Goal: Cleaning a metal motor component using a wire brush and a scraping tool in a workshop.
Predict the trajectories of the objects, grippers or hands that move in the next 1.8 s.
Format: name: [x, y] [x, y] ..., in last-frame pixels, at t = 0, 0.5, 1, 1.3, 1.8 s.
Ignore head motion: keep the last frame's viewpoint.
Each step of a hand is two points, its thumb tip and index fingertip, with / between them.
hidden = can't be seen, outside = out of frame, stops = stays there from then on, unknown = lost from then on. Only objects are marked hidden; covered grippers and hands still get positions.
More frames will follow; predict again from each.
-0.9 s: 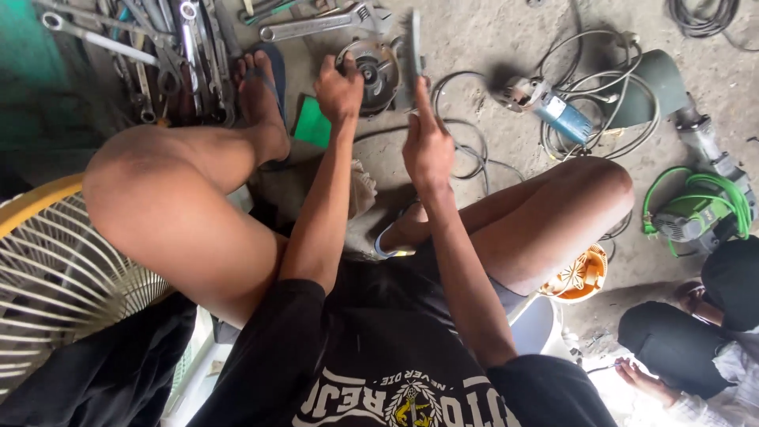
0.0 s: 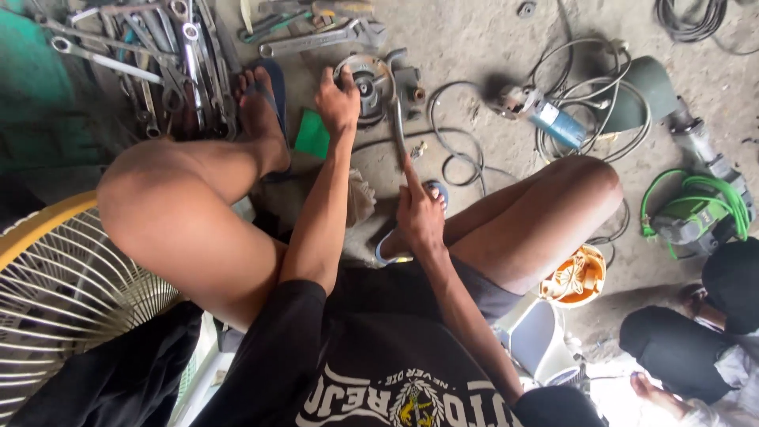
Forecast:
wire brush with wooden handle: [398, 128] [398, 121] [395, 91] [397, 101] [396, 101]
left hand: [346, 68]/[337, 70] [346, 61]/[337, 64] [351, 64]/[347, 67] stops
right hand: [406, 186]/[408, 149] [407, 168]/[406, 130] [419, 129]/[396, 90] [420, 142]/[397, 100] [411, 142]/[404, 104]

